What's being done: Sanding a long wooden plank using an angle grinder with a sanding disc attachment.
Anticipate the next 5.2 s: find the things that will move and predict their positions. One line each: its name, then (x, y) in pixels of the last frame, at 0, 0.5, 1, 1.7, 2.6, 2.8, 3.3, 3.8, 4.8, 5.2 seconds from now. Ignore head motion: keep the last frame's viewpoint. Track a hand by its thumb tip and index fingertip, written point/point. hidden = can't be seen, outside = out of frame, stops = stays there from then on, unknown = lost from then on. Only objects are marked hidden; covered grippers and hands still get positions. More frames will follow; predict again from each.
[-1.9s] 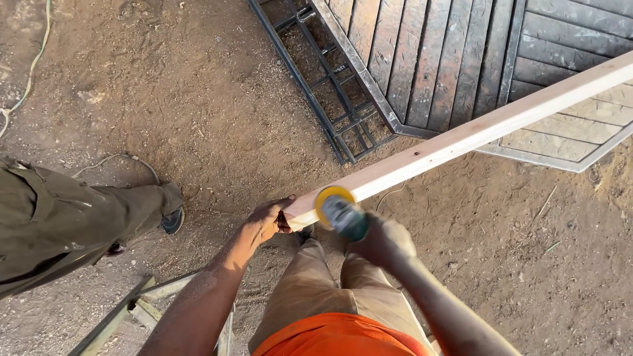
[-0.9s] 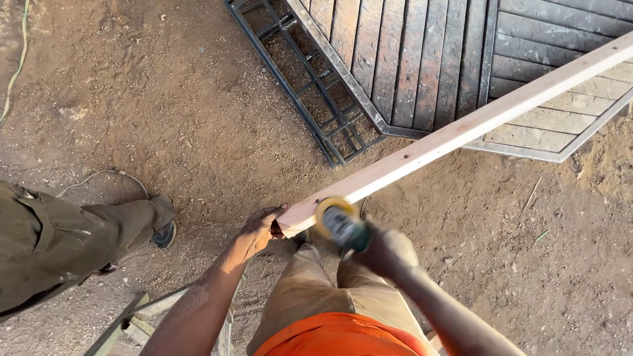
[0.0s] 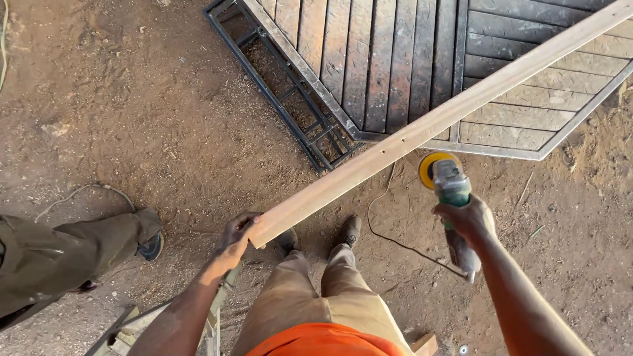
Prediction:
long wooden plank: (502, 81) (477, 92) (445, 105) (469, 91) (485, 90) (521, 78) (483, 95) (456, 107) (438, 117) (430, 115)
green angle grinder with yellow sanding disc: (455, 199) (455, 159) (328, 237) (375, 208) (552, 136) (544, 156) (521, 134) (519, 110) (552, 96) (610, 51)
left hand: (261, 215)/(264, 213) (259, 215)/(264, 227) (257, 215)/(260, 228) (253, 217)/(262, 224) (240, 215)/(239, 227) (357, 164)/(338, 157) (417, 131)/(412, 115) (433, 144)/(414, 123) (420, 143)/(394, 120) (413, 148)/(391, 121)
right hand: (429, 211)/(450, 208) (438, 175)/(455, 167) (328, 263)/(337, 232) (369, 229)/(376, 211) (535, 151)/(539, 150) (528, 163)/(534, 164) (514, 142)/(524, 136) (519, 123)/(526, 115) (555, 109)/(556, 93) (611, 69)/(611, 56)

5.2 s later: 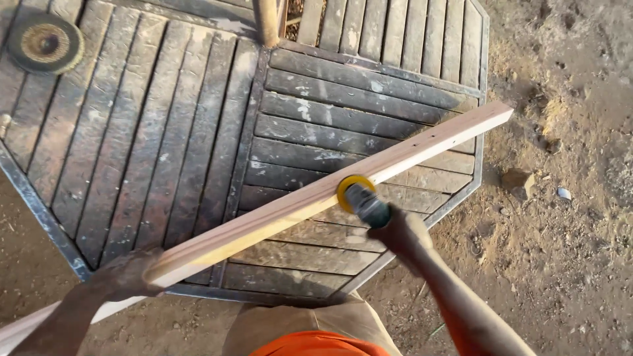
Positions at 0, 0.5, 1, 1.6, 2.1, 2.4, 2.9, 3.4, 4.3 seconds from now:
long wooden plank: (220, 244) (225, 246) (231, 239) (237, 231) (247, 220) (234, 220) (231, 219) (239, 217) (246, 221)
green angle grinder with yellow sanding disc: (375, 213) (531, 138) (489, 152) (536, 156) (510, 168) (478, 167) (325, 228) (388, 195) (534, 149)
left hand: (163, 296)/(159, 254) (139, 288)/(134, 244) unknown
right hand: (370, 236)/(379, 217) (509, 150)/(523, 152) (474, 168)/(487, 160) (517, 165)/(524, 163) (488, 180)/(495, 177) (456, 182)/(475, 174) (326, 250)/(339, 224) (378, 216)/(393, 197) (514, 155)/(516, 155)

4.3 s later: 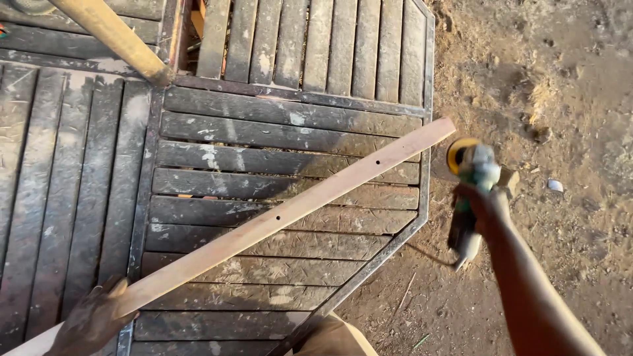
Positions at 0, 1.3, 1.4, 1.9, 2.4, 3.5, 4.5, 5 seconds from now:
long wooden plank: (163, 281) (299, 234) (298, 234) (304, 231) (296, 238) (293, 256) (199, 337) (186, 339)
green angle grinder with yellow sanding disc: (477, 186) (422, 237) (416, 239) (292, 297) (200, 353) outside outside outside
left hand: (139, 316)/(128, 294) outside/(77, 348) outside/(78, 343) outside/(79, 341) outside/(83, 342) outside outside outside
right hand: (454, 194)/(459, 191) (401, 250)/(414, 241) (397, 251)/(405, 244) (279, 325)/(296, 301) outside/(216, 349) outside outside outside

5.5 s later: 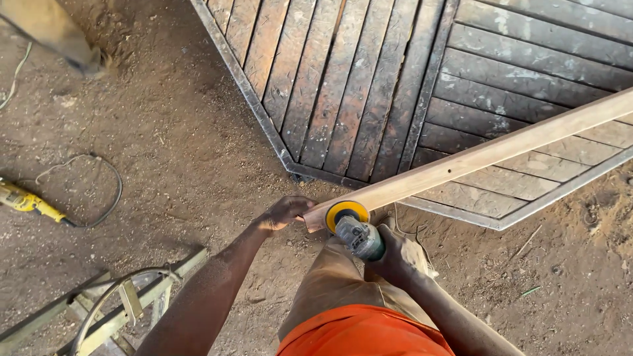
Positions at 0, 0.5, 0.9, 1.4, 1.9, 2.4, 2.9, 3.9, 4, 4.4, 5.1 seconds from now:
long wooden plank: (549, 132) (545, 135) (563, 131) (588, 127) (596, 123) (590, 121) (590, 126) (580, 121) (576, 121) (559, 123) (547, 122)
green angle grinder with yellow sanding disc: (370, 245) (369, 250) (372, 253) (436, 240) (466, 232) (445, 236) (490, 216) (600, 168) (620, 157) (589, 164) outside
left hand: (313, 202)/(319, 203) (278, 184)/(313, 207) (277, 188)/(314, 209) (305, 201)/(316, 205) (307, 207)/(315, 205) (316, 212)/(310, 205) (375, 230)/(364, 196) (427, 199)/(429, 155) (431, 196)/(439, 153) (471, 176)/(462, 146) (495, 164)/(457, 144)
right hand: (361, 259)/(374, 239) (371, 265)/(372, 244) (368, 275)/(379, 248) (412, 257)/(434, 251) (444, 240)/(450, 234) (432, 255)/(437, 243) (477, 233)/(478, 225) (574, 174)/(575, 172) (591, 164)/(592, 164) (571, 178)/(572, 172) outside

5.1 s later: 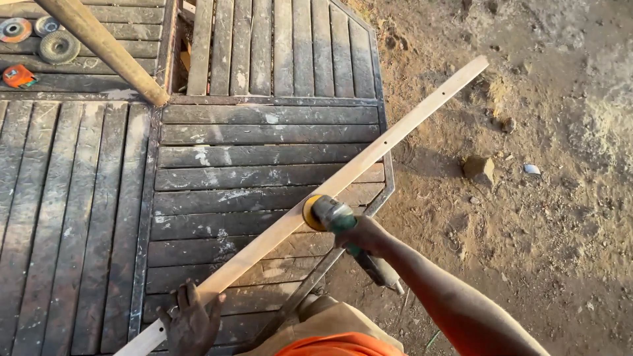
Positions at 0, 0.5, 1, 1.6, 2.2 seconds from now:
green angle grinder with yellow sanding disc: (346, 225) (378, 178) (303, 246) (258, 233) (219, 300)
left hand: (221, 293)/(187, 281) (222, 289)/(192, 276) (227, 295)/(189, 282) (256, 333)/(247, 295) outside
right hand: (340, 244)/(340, 233) (363, 192)/(366, 187) (296, 267)/(298, 261) (242, 242)/(245, 239) (206, 303)/(210, 301)

